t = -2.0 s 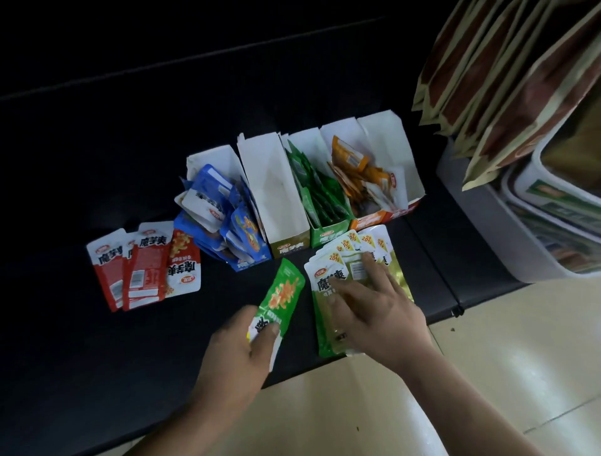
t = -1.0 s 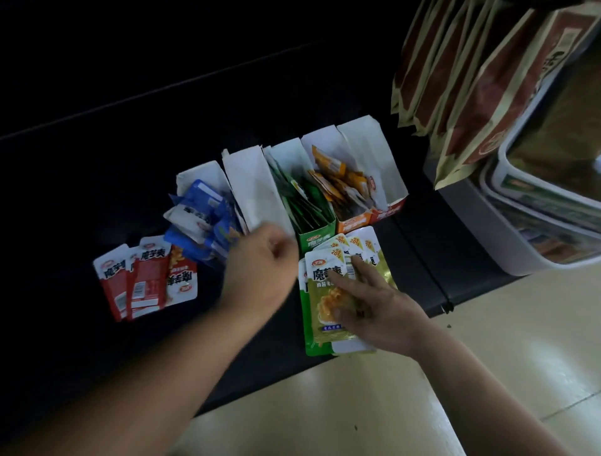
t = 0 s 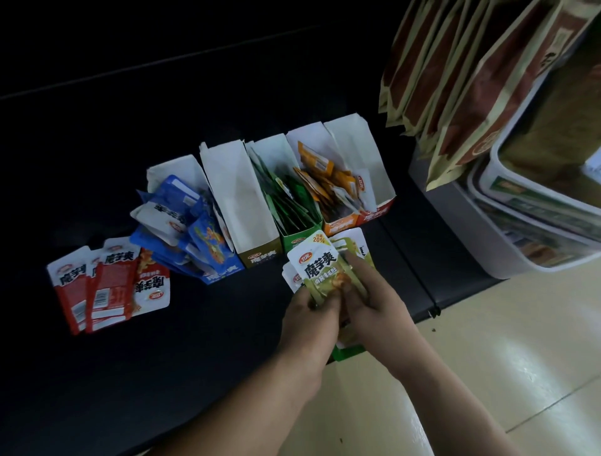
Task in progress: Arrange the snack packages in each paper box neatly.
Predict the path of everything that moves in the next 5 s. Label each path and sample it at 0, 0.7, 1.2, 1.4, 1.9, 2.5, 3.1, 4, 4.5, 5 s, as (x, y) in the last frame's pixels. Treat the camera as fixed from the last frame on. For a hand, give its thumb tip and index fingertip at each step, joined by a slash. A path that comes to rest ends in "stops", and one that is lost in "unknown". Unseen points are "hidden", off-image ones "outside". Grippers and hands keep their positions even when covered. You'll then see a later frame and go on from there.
bunch of gold and green snack packets: (322, 273) (228, 244) (238, 216) (243, 206) (250, 183) stops
bunch of gold snack packets: (337, 270) (337, 270) (337, 270) (337, 270) (321, 307) (336, 287) (342, 277) (239, 227) (255, 221) (256, 217)
left hand: (335, 286)/(336, 274) (248, 265)/(247, 252) (253, 214)/(246, 211) (238, 231)/(246, 199) (297, 315)/(295, 314) (335, 291)/(314, 263) (345, 283)/(329, 264) (237, 215)/(239, 197) (223, 192)/(240, 184) (257, 243)/(261, 208)
right hand: (344, 285)/(340, 249) (262, 277)/(259, 239) (259, 232)/(241, 222) (267, 241)/(265, 219) (357, 280)/(357, 266) (344, 294)/(363, 282) (351, 283)/(363, 263) (246, 218)/(237, 203) (273, 208)/(258, 215) (282, 251)/(266, 226)

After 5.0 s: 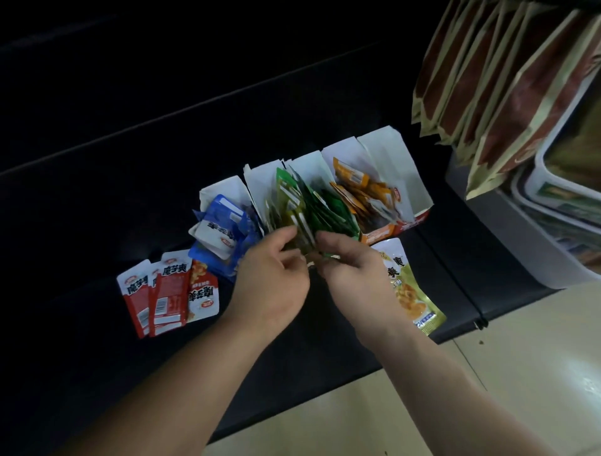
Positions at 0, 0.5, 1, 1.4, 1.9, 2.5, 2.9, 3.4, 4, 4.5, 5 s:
small bunch of gold snack packets: (409, 290) (389, 295) (386, 291) (384, 291) (389, 292) (266, 216) (265, 186) (281, 207) (274, 224) hidden hidden
bunch of red snack packets: (169, 292) (169, 292) (169, 292) (169, 292) (169, 292) (169, 292) (169, 292) (169, 292) (169, 292) (171, 284) (200, 332)
left hand: (300, 255)/(302, 223) (372, 313)/(370, 296) (368, 313)/(377, 303) (372, 311)/(377, 287) (395, 313)/(379, 274) (270, 229)/(268, 178) (261, 187)/(259, 185) (271, 213)/(262, 211) (227, 303)/(237, 297) (219, 294)/(185, 267) (193, 345)/(169, 324)
right hand: (323, 262)/(309, 240) (400, 281)/(403, 273) (385, 308)/(391, 275) (386, 312)/(393, 278) (403, 313)/(392, 295) (302, 253)/(295, 227) (330, 230)/(317, 225) (327, 237)/(315, 234) (288, 270)/(277, 270) (228, 322)/(224, 307) (232, 343)/(231, 310)

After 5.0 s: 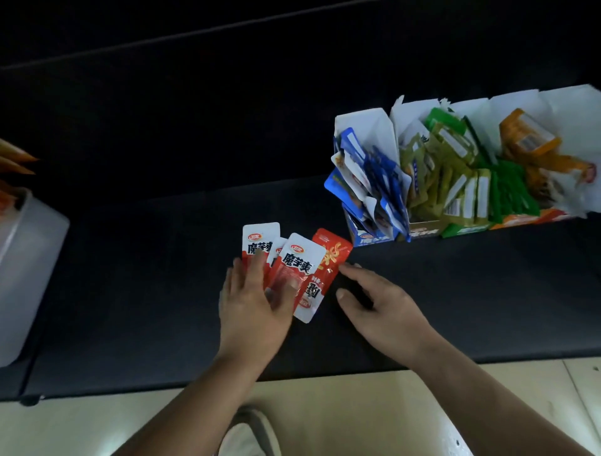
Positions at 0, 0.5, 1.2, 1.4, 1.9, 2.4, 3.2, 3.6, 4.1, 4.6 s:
bunch of red snack packets: (291, 271) (318, 287) (322, 293) (340, 328) (564, 242) (574, 157) (577, 139) stops
blue paper snack box: (370, 179) (370, 179) (370, 179) (370, 179) (370, 179) (370, 179) (370, 179) (370, 179) (374, 188) (364, 232)
left hand: (294, 282)/(267, 255) (330, 288)/(315, 264) (323, 303)/(304, 252) (340, 339)/(332, 275) outside outside (583, 188)/(598, 161) (376, 258)/(382, 248) (389, 237)/(371, 252) (385, 294)/(359, 247)
right hand: (340, 292)/(339, 258) (340, 305)/(336, 263) (339, 301)/(334, 266) (371, 316)/(362, 305) outside outside outside/(598, 217) (487, 232)/(470, 235) (407, 252)/(405, 230) (377, 281)/(389, 220)

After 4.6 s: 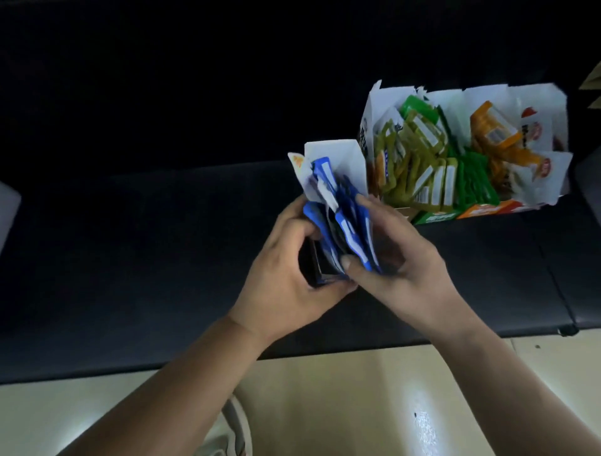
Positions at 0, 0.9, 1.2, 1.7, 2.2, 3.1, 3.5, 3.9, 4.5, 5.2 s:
blue paper snack box: (336, 214) (335, 200) (329, 199) (332, 201) (331, 202) (326, 199) (338, 197) (341, 195) (322, 208) (312, 259)
left hand: (353, 275)/(330, 229) (344, 261)/(324, 196) (346, 221)/(314, 198) (326, 205)/(317, 186) (306, 179)/(306, 188) (333, 217)/(308, 172) (348, 193)/(322, 185) (335, 227)/(321, 200) (304, 229)/(293, 238) (291, 293)/(274, 268)
right hand: (346, 263)/(360, 204) (346, 218)/(363, 194) (332, 187)/(354, 204) (347, 221)/(349, 206) (356, 220)/(349, 214) (342, 237)/(330, 202) (350, 224)/(357, 185) (360, 228)/(366, 195) (340, 265)/(349, 207) (359, 341)/(360, 363)

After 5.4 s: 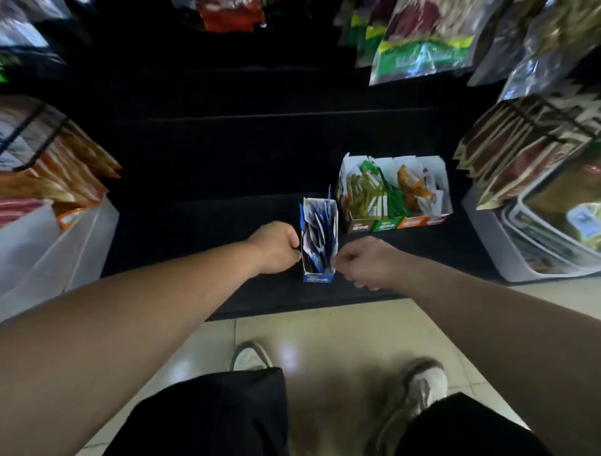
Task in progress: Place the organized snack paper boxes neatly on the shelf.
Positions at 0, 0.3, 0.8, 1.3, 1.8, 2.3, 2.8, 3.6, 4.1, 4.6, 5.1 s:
blue snack packet: hidden (318, 245) (312, 245) (310, 240) (322, 257) (318, 269) (321, 266) stops
blue snack packet: hidden hidden hidden hidden hidden (307, 248) (299, 230) (325, 246) (318, 257) (324, 263) (323, 264)
left hand: (300, 253)/(298, 249) (324, 241)/(308, 248) (313, 246)/(309, 226) (297, 228)/(301, 227) (316, 249)/(324, 248) (302, 237)/(290, 239) (296, 211)/(292, 213) (324, 236)/(324, 239) (317, 259)/(321, 265) (320, 246)/(317, 263) (303, 220)/(303, 225)
right hand: (331, 257)/(336, 271) (330, 248)/(322, 253) (343, 268)/(314, 250) (336, 261)/(328, 228) (337, 262)/(333, 249) (329, 270)/(325, 271) (329, 275)/(320, 265) (341, 270)/(330, 254) (328, 249)/(322, 257) (331, 251)/(326, 263) (334, 258)/(325, 261)

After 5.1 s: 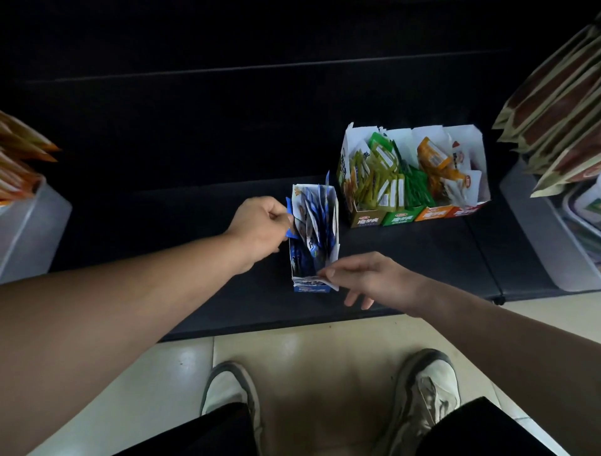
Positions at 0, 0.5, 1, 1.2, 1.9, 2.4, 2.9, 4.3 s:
blue snack packet: (294, 230) (266, 226) (307, 234) (326, 237) (322, 251) (313, 239) (322, 246) (317, 274)
left hand: (288, 215)/(288, 223) (266, 187)/(255, 194) (285, 222)/(286, 228) (296, 236)/(308, 242) (301, 267)/(301, 277) (305, 275)/(298, 259) (311, 284)/(318, 272) (293, 229)/(290, 243)
right hand: (329, 269)/(318, 272) (319, 279)/(321, 256) (336, 252)/(334, 253) (354, 236)/(352, 233) (326, 236)/(325, 244) (324, 218)/(320, 222) (330, 225)/(329, 226) (324, 261)/(314, 243)

